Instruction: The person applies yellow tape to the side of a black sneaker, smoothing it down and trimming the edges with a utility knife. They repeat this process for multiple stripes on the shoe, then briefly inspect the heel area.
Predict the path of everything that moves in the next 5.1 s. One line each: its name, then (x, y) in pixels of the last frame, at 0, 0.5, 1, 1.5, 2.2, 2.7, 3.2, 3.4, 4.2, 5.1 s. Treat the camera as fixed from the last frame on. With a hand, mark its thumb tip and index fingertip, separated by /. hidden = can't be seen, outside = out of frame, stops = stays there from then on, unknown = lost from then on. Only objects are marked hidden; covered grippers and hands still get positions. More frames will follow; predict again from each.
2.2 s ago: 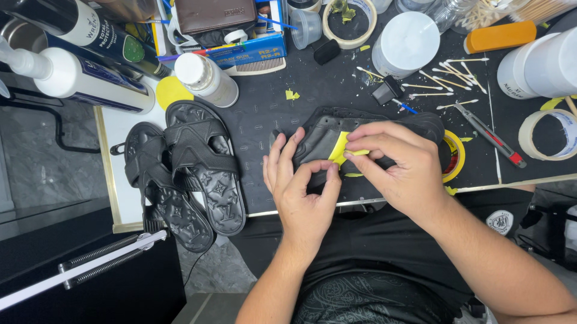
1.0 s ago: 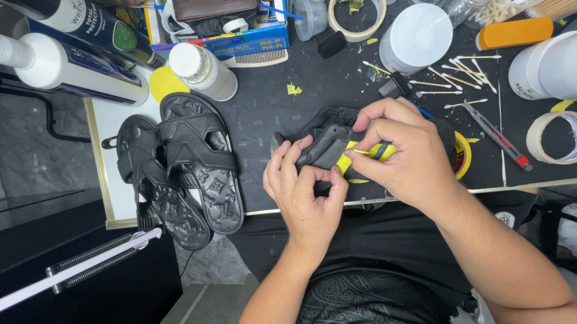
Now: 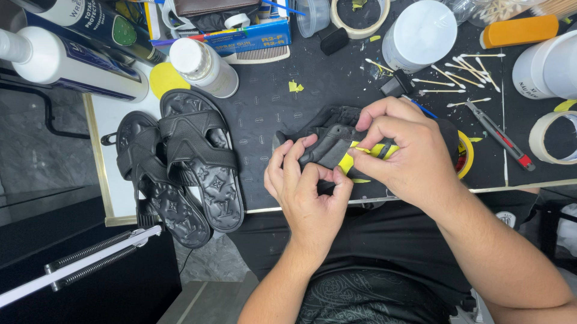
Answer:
black sneaker: (358, 144) (358, 144) (358, 144) (360, 146) (361, 145) (363, 143) (365, 145) (367, 145) (381, 138) (382, 126)
yellow tape strip: (348, 159) (349, 160) (350, 160) (354, 157) (355, 152) (354, 152) (350, 152) (352, 154) (346, 137) (352, 140)
red and gray utility knife: (501, 138) (501, 138) (501, 138) (501, 138) (501, 138) (501, 138) (501, 138) (501, 138) (507, 132) (513, 131)
left hand: (339, 173)/(328, 183) (338, 172)/(328, 183) (340, 172)/(328, 182) (341, 176)/(331, 185) (342, 177)/(330, 185) (327, 182)/(313, 178) (329, 177)/(310, 154) (343, 173)/(315, 137) (338, 160)/(314, 115) (350, 144)/(349, 112)
right hand: (355, 155)/(365, 148) (355, 152)/(364, 145) (357, 148)/(366, 145) (359, 136)/(383, 135) (350, 159)/(359, 130) (345, 164)/(356, 128) (361, 142)/(362, 114) (359, 141)/(362, 117) (503, 129)/(510, 113) (512, 127)/(533, 116)

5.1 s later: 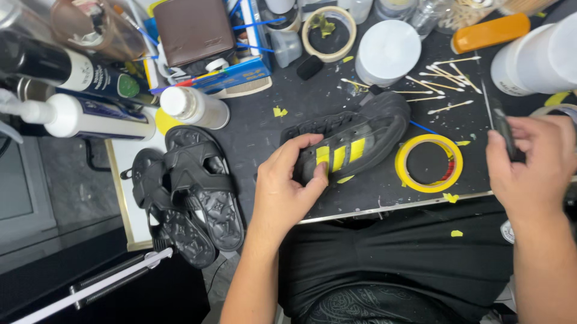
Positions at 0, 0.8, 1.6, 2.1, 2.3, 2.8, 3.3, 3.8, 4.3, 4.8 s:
red and gray utility knife: (504, 131) (351, 160) (352, 157) (357, 157) (359, 154) (383, 159) (380, 155) (355, 163) (338, 169) (336, 168)
left hand: (321, 163)/(315, 135) (318, 167)/(313, 134) (320, 168)/(315, 136) (320, 167)/(316, 135) (320, 167)/(315, 137) (314, 149)/(311, 144) (313, 181)/(281, 151) (305, 186)/(272, 153) (314, 183)/(281, 163) (312, 179)/(282, 165)
right hand: (493, 129)/(511, 117) (352, 175)/(351, 159) (355, 171)/(355, 160) (363, 170)/(360, 160) (366, 169)/(365, 159) (370, 168)/(372, 154) (365, 162)/(372, 146) (360, 173)/(356, 156) (351, 176)/(338, 164) (353, 177)/(337, 165)

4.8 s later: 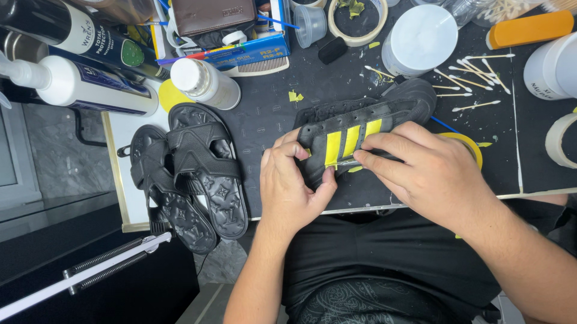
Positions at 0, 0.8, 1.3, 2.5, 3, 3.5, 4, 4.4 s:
black sneaker: (361, 132) (358, 132) (355, 134) (352, 143) (370, 164) (339, 176) stops
red and gray utility knife: (354, 159) (363, 160) (426, 123) (416, 128) (453, 169) (515, 134) (493, 127) (560, 151)
yellow tape roll: (456, 154) (456, 154) (456, 154) (456, 154) (456, 154) (456, 154) (456, 154) (461, 170)
small yellow tape offcut: (307, 152) (305, 151) (303, 153) (305, 160) (255, 175) hidden hidden hidden
left hand: (329, 170)/(301, 153) (328, 170)/(299, 153) (338, 168)/(320, 177) (302, 172)/(290, 160) (244, 185)/(244, 175) (289, 148)/(282, 148) (280, 152)/(277, 143) (291, 193)/(289, 166)
right hand: (375, 171)/(359, 157) (384, 168)/(369, 151) (392, 133)/(403, 109) (384, 142)/(393, 109) (420, 178)/(426, 145) (498, 138)/(511, 113) (497, 137)/(487, 128) (434, 186)/(459, 170)

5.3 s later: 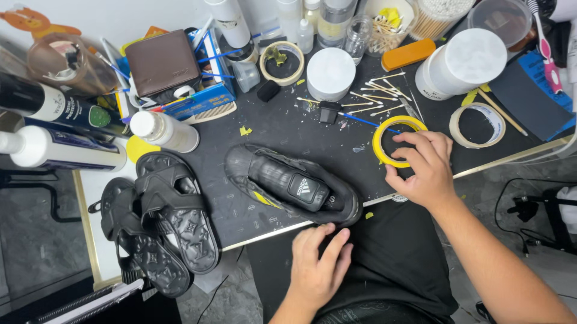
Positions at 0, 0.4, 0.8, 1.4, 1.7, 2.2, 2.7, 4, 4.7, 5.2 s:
black sneaker: (293, 186) (293, 186) (293, 186) (293, 186) (293, 186) (293, 186) (292, 184) (294, 175) (285, 174) (283, 175)
black sponge applicator: (268, 91) (268, 91) (316, 89) (380, 86) (367, 93) (367, 83) (330, 70) (377, 160) (369, 154) (369, 162)
white round jar lid: (331, 71) (331, 71) (331, 71) (331, 71) (336, 71) (294, 83) (273, 117) stops
left hand: (348, 247)/(342, 231) (266, 215)/(259, 211) (248, 222)/(241, 212) (320, 122)/(316, 94) (344, 104)/(331, 48) (310, 104)/(279, 61) (357, 209)/(345, 197) (341, 159)/(340, 150) (344, 157)/(330, 156) (343, 159)/(329, 158)
right hand: (392, 166)/(397, 156) (383, 154)/(386, 149) (266, 104)/(256, 95) (373, 89)/(388, 70) (369, 98)/(375, 83) (359, 93)/(376, 82) (336, 80)/(332, 75) (387, 165)/(388, 160) (369, 171)/(373, 162) (368, 173)/(372, 166)

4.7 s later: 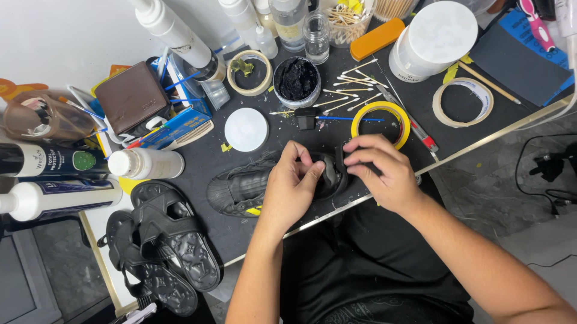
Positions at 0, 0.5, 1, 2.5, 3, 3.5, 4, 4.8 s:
black sponge applicator: (344, 157) (344, 166) (342, 170) (343, 167) (350, 187) (360, 162) (347, 179) (354, 190)
right hand: (349, 173)/(350, 165) (347, 176)/(349, 169) (345, 176)/(348, 171) (348, 173)/(347, 170) (351, 187)/(350, 185) (355, 169)/(358, 153) (353, 192)/(347, 179) (355, 201)/(359, 189)

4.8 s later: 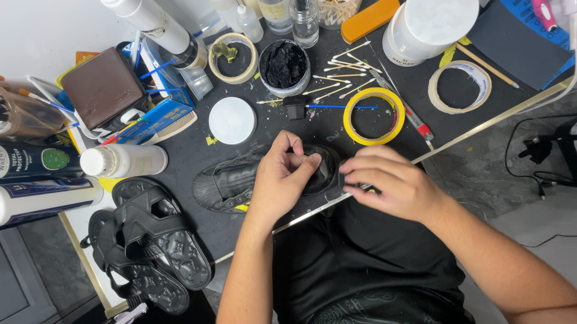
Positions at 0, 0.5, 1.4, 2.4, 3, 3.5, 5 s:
black sponge applicator: (346, 178) (342, 175) (336, 151) (338, 156) (371, 148) (331, 158) (335, 176)
left hand: (316, 157)/(298, 156) (317, 156)/(299, 158) (314, 155)/(307, 150) (317, 158)/(299, 149) (305, 180)/(292, 149) (308, 186)/(294, 156) (312, 184)/(301, 161)
right hand: (348, 190)/(352, 178) (345, 189)/(349, 178) (344, 164)/(343, 147) (341, 168)/(345, 156) (381, 160)/(387, 140) (336, 173)/(334, 154) (339, 188)/(339, 176)

